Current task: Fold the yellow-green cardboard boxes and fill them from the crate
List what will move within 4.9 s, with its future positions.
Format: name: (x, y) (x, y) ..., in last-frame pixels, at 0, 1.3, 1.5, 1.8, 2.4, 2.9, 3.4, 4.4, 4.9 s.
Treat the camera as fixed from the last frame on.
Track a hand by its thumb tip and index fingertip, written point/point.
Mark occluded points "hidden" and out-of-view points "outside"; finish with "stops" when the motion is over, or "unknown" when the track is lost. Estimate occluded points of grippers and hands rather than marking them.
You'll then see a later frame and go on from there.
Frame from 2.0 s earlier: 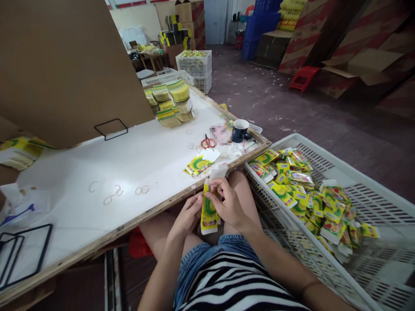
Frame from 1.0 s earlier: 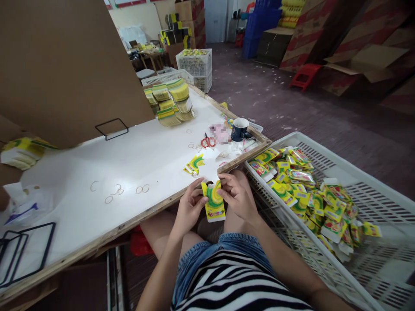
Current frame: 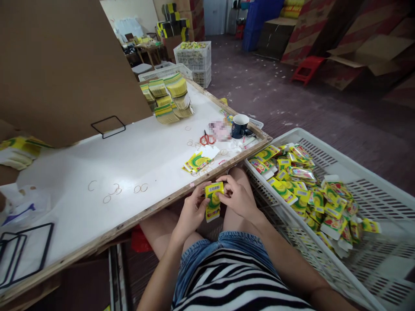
yellow-green cardboard box: (213, 200) (275, 147) hidden hidden hidden hidden hidden hidden hidden
yellow-green cardboard box: hidden (200, 158) (200, 158) (199, 159) (207, 183) (214, 188) (217, 206) (212, 200) (215, 212)
left hand: (210, 199)/(212, 184) (201, 165)/(196, 156) (198, 167)/(191, 161) (193, 167)/(190, 163) (205, 186)/(202, 187) (210, 192)/(207, 195) (218, 199)/(226, 198) (208, 199)/(201, 181) (212, 210)/(203, 189)
right hand: (218, 194)/(216, 184) (250, 176)/(257, 167) (236, 180)/(237, 175) (226, 182)/(225, 179) (214, 189)/(214, 173) (216, 191)/(220, 176) (217, 193)/(221, 184) (218, 192)/(218, 178) (216, 193)/(217, 199)

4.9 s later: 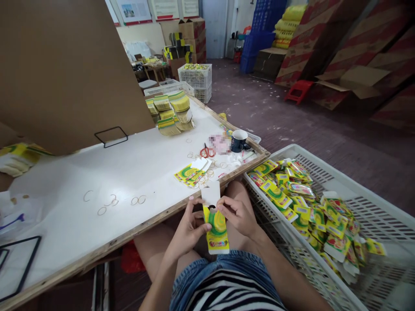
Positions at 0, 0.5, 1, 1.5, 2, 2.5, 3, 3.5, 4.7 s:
yellow-green cardboard box: (217, 228) (211, 219) (211, 221) (219, 224) (309, 198) stops
yellow-green cardboard box: hidden hidden hidden hidden (192, 171) (191, 171) (188, 175) (199, 197) (208, 195)
left hand: (213, 226)/(205, 203) (209, 218)/(208, 202) (208, 220)/(208, 202) (216, 217)/(215, 199) (192, 181)/(183, 173) (189, 177)/(182, 173) (186, 177)/(179, 174) (191, 188)/(192, 194) (205, 193)/(196, 178)
right hand: (218, 208)/(218, 214) (217, 209)/(213, 198) (215, 213)/(212, 200) (223, 206)/(219, 201) (249, 193)/(249, 191) (244, 191)/(244, 191) (241, 192)/(242, 191) (210, 200)/(208, 186) (214, 185)/(217, 180)

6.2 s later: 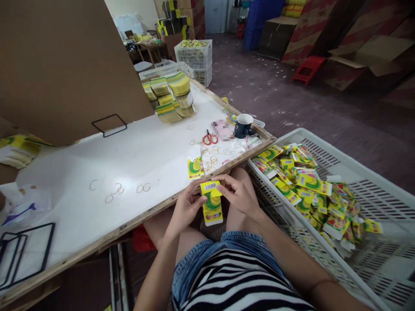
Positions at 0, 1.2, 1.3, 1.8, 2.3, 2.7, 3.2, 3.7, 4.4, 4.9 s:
yellow-green cardboard box: (211, 202) (264, 172) (269, 172) (314, 184) stops
yellow-green cardboard box: (195, 167) (197, 164) (196, 163) (226, 184) (226, 212) (218, 205) (219, 199) (219, 201) (222, 218) (218, 212)
left hand: (209, 197)/(207, 182) (195, 165)/(188, 162) (192, 162)/(187, 160) (222, 178)/(220, 173) (224, 199)/(232, 200) (216, 198)/(218, 195) (216, 196)/(212, 186) (214, 195)/(205, 184) (218, 212)/(215, 202) (215, 204)/(213, 190)
right hand: (216, 190)/(211, 182) (275, 169)/(273, 165) (281, 170)/(278, 167) (237, 181)/(236, 167) (226, 191)/(229, 187) (223, 195)/(222, 182) (224, 194)/(221, 195) (223, 195)/(222, 192) (222, 201)/(220, 202) (223, 195)/(215, 190)

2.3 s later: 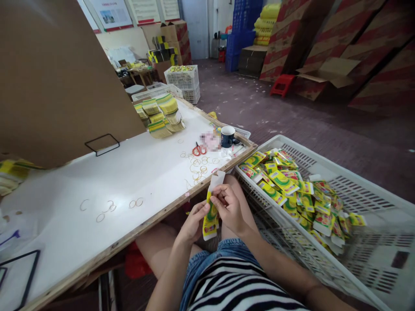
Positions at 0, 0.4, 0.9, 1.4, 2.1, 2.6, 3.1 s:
yellow-green cardboard box: (211, 214) (205, 209) (206, 204) (206, 206) (208, 221) (206, 216) (204, 214)
left hand: (210, 204)/(219, 204) (204, 204)/(207, 202) (204, 202)/(201, 194) (203, 202)/(194, 192) (207, 217)/(203, 209) (204, 210)/(202, 198) (202, 208)/(200, 195)
right hand: (213, 197)/(215, 193) (211, 200)/(209, 189) (211, 200)/(210, 202) (211, 201)/(210, 198) (209, 206)/(208, 208) (210, 201)/(203, 198) (204, 205)/(200, 193)

